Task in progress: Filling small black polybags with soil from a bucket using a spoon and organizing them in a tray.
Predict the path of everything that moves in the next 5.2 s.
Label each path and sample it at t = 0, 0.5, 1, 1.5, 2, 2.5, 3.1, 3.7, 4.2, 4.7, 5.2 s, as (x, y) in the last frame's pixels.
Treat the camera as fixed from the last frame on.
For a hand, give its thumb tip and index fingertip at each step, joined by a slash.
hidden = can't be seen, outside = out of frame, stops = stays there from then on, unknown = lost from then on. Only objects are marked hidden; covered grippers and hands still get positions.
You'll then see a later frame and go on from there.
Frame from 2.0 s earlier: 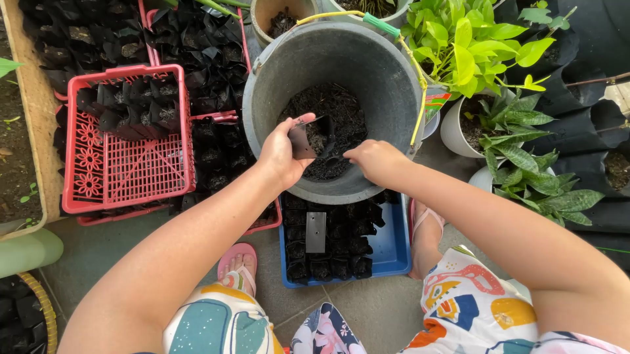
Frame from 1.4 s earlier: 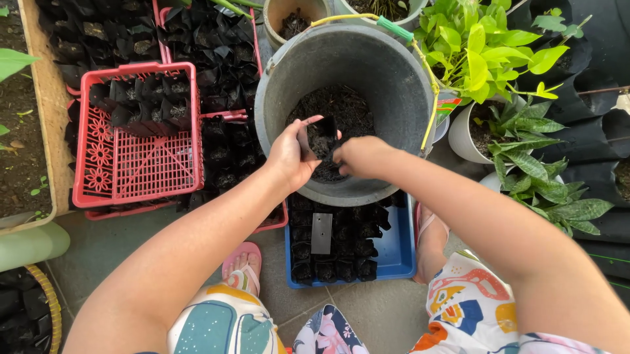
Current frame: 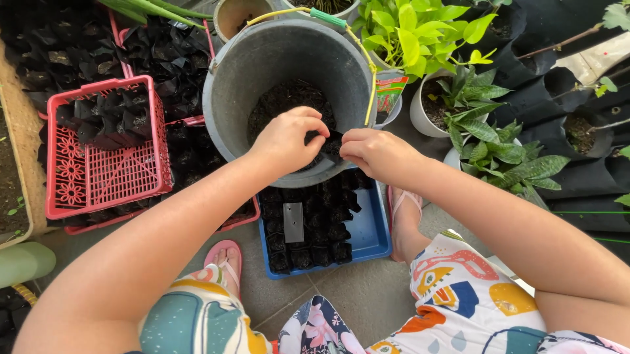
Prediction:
small black polybag: (327, 146) (389, 192) (386, 211) (379, 204) (379, 206) (376, 206) (381, 210) (381, 210) hidden hidden hidden
small black polybag: (293, 222) (293, 222) (293, 222) (293, 222) (293, 222) (293, 222) (302, 220) (367, 178) (342, 177) (342, 182) (336, 190)
left hand: (320, 141)/(323, 138) (358, 176)/(367, 171) (370, 215)/(376, 207) (363, 213)/(368, 206) (365, 211)/(369, 206) (326, 210)/(327, 204) (301, 220)/(291, 207) (366, 178)/(361, 162) (339, 169)/(335, 159) (338, 183)/(337, 176) (323, 181)/(324, 181)
right hand: (346, 156)/(346, 156) (390, 194)/(387, 195) (394, 210)/(396, 215) (376, 205)/(396, 181) (380, 209)/(382, 210) (383, 202)/(378, 196) (397, 209)/(390, 204) (384, 169)/(379, 158) (341, 205)/(358, 173) (340, 199)/(350, 186) (358, 190)/(362, 192)

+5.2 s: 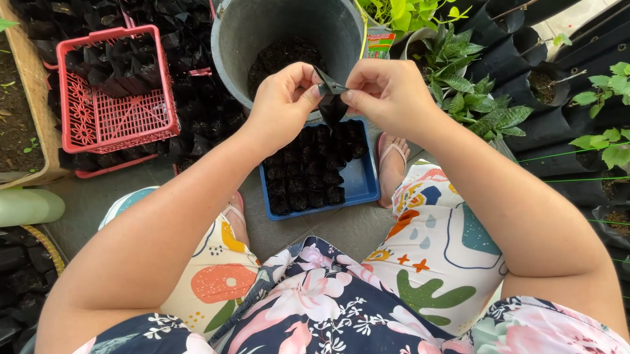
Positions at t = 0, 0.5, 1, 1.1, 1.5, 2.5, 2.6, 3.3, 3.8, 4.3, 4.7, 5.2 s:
small black polybag: (332, 100) (322, 100) (324, 85) (321, 85) (318, 93) (320, 92) (319, 91) (318, 94) (313, 94) (317, 103) (317, 107) (314, 114)
left hand: (321, 92)/(321, 91) (324, 95)/(322, 93) (320, 73)/(323, 73) (316, 71)/(322, 78) (323, 83)/(324, 89) (318, 98)/(321, 97) (314, 97)/(316, 97) (308, 105)/(309, 93) (304, 108)/(305, 81) (308, 113)/(316, 94) (302, 117)/(312, 98) (304, 118)/(317, 101)
right hand: (351, 100)/(355, 101) (339, 101)/(346, 109) (351, 76)/(349, 82) (349, 78)/(349, 85) (337, 94)/(329, 101) (337, 96)/(338, 104) (336, 95)/(336, 103) (341, 103)/(337, 95) (338, 107)/(327, 87) (336, 115)/(324, 92) (342, 108)/(330, 87) (331, 124)/(326, 109)

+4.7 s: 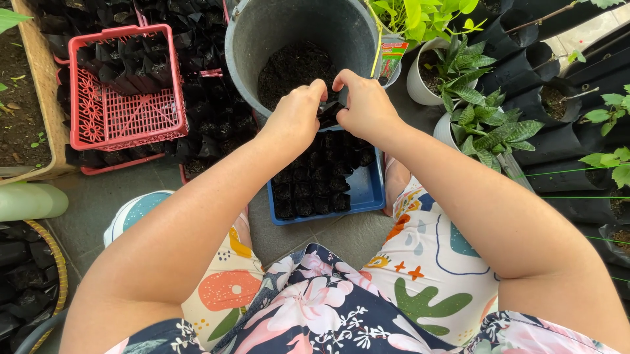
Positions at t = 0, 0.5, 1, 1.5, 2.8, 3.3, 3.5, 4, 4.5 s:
small black polybag: (330, 110) (327, 117) (319, 126) (323, 119) (325, 102) (332, 103) (332, 98) (321, 99) (326, 108)
left hand: (309, 119)/(320, 101) (311, 121)/(324, 104) (311, 132)/(319, 111) (306, 121)/(314, 98) (317, 111)/(319, 99) (319, 96)/(326, 99) (319, 92)/(325, 97) (311, 99)/(312, 89) (311, 106)/(317, 95)
right hand: (349, 112)/(337, 91) (337, 127)/(332, 112) (330, 131)/(325, 120) (336, 115)/(333, 113) (331, 106)/(327, 88) (337, 101)/(333, 89) (338, 96)/(331, 83) (329, 100)/(315, 94) (330, 90)/(330, 95)

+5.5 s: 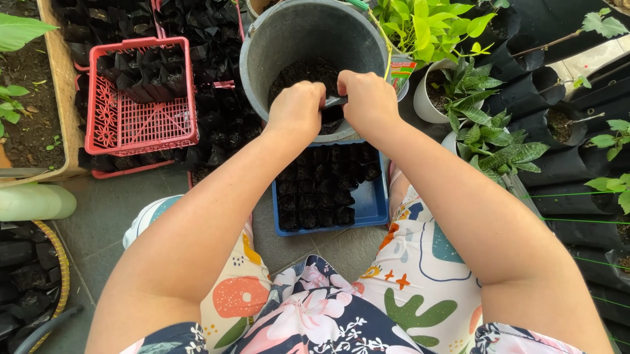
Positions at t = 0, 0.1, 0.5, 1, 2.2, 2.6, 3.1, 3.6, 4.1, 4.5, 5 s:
small black polybag: (333, 110) (327, 112) (312, 119) (309, 133) (337, 158) (334, 167) (335, 172) (334, 166) (332, 165) (330, 166) (352, 146)
left hand: (311, 111)/(318, 107) (305, 107)/(312, 103) (298, 109)/(296, 108) (297, 109)/(298, 113) (318, 173)/(322, 167) (326, 186)/(319, 178) (314, 187)/(314, 182) (314, 186)/(311, 175) (314, 186)/(310, 179) (311, 186)/(308, 180) (333, 106)/(334, 113)
right hand: (356, 104)/(346, 97) (348, 112)/(338, 102) (323, 133)/(315, 117) (313, 146)/(311, 146) (352, 173)/(356, 174) (346, 185)/(359, 186) (352, 186)/(360, 188) (347, 186)/(358, 172) (356, 186)/(359, 179) (350, 186)/(355, 180) (354, 162)/(383, 162)

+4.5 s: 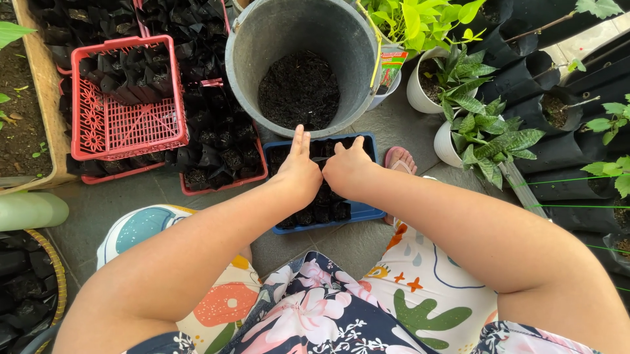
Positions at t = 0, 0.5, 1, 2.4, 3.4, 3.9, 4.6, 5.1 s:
small black polybag: (321, 163) (340, 143) (328, 129) (318, 98) (252, 69) (240, 68) (241, 78) (261, 78)
left hand: (301, 184)/(299, 177) (318, 102)/(320, 109) (304, 103)/(328, 107) (292, 78)/(309, 79) (222, 47)/(245, 44) (206, 50)/(230, 48) (209, 55)/(231, 54) (231, 55)/(251, 54)
right hand: (341, 183)/(347, 177) (342, 158)/(373, 158) (333, 150)/(345, 158) (342, 106)/(331, 83) (325, 111)/(316, 98) (295, 130)/(297, 129) (285, 84)/(282, 85) (324, 109)/(321, 114)

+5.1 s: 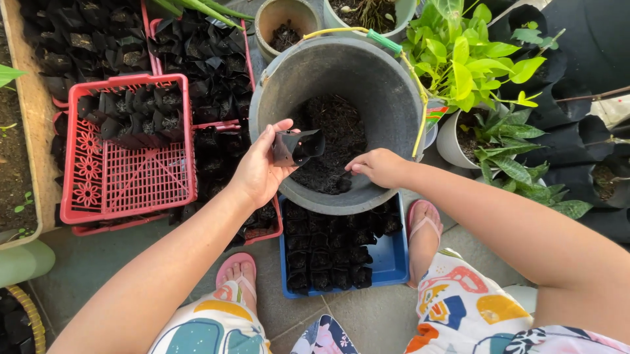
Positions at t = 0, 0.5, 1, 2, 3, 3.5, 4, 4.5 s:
small black polybag: (297, 147) (308, 150) (308, 141) (308, 137) (313, 145) (323, 163) (313, 155) (314, 146)
metal spoon: (345, 175) (341, 161) (355, 155) (387, 142) (346, 143) (355, 168) (346, 160) (363, 153)
left hand: (269, 125)/(288, 121) (284, 128)/(301, 125) (283, 123)/(299, 119) (282, 124)/(296, 115) (294, 127)/(310, 120) (304, 134)/(327, 130) (298, 129)/(326, 130) (295, 131)/(315, 125)
right hand: (355, 168)/(350, 170) (369, 154)/(358, 155) (347, 161)/(350, 161) (433, 119)/(413, 124) (371, 160)/(359, 155) (378, 166)/(367, 169) (356, 183)/(352, 171) (369, 141)/(372, 143)

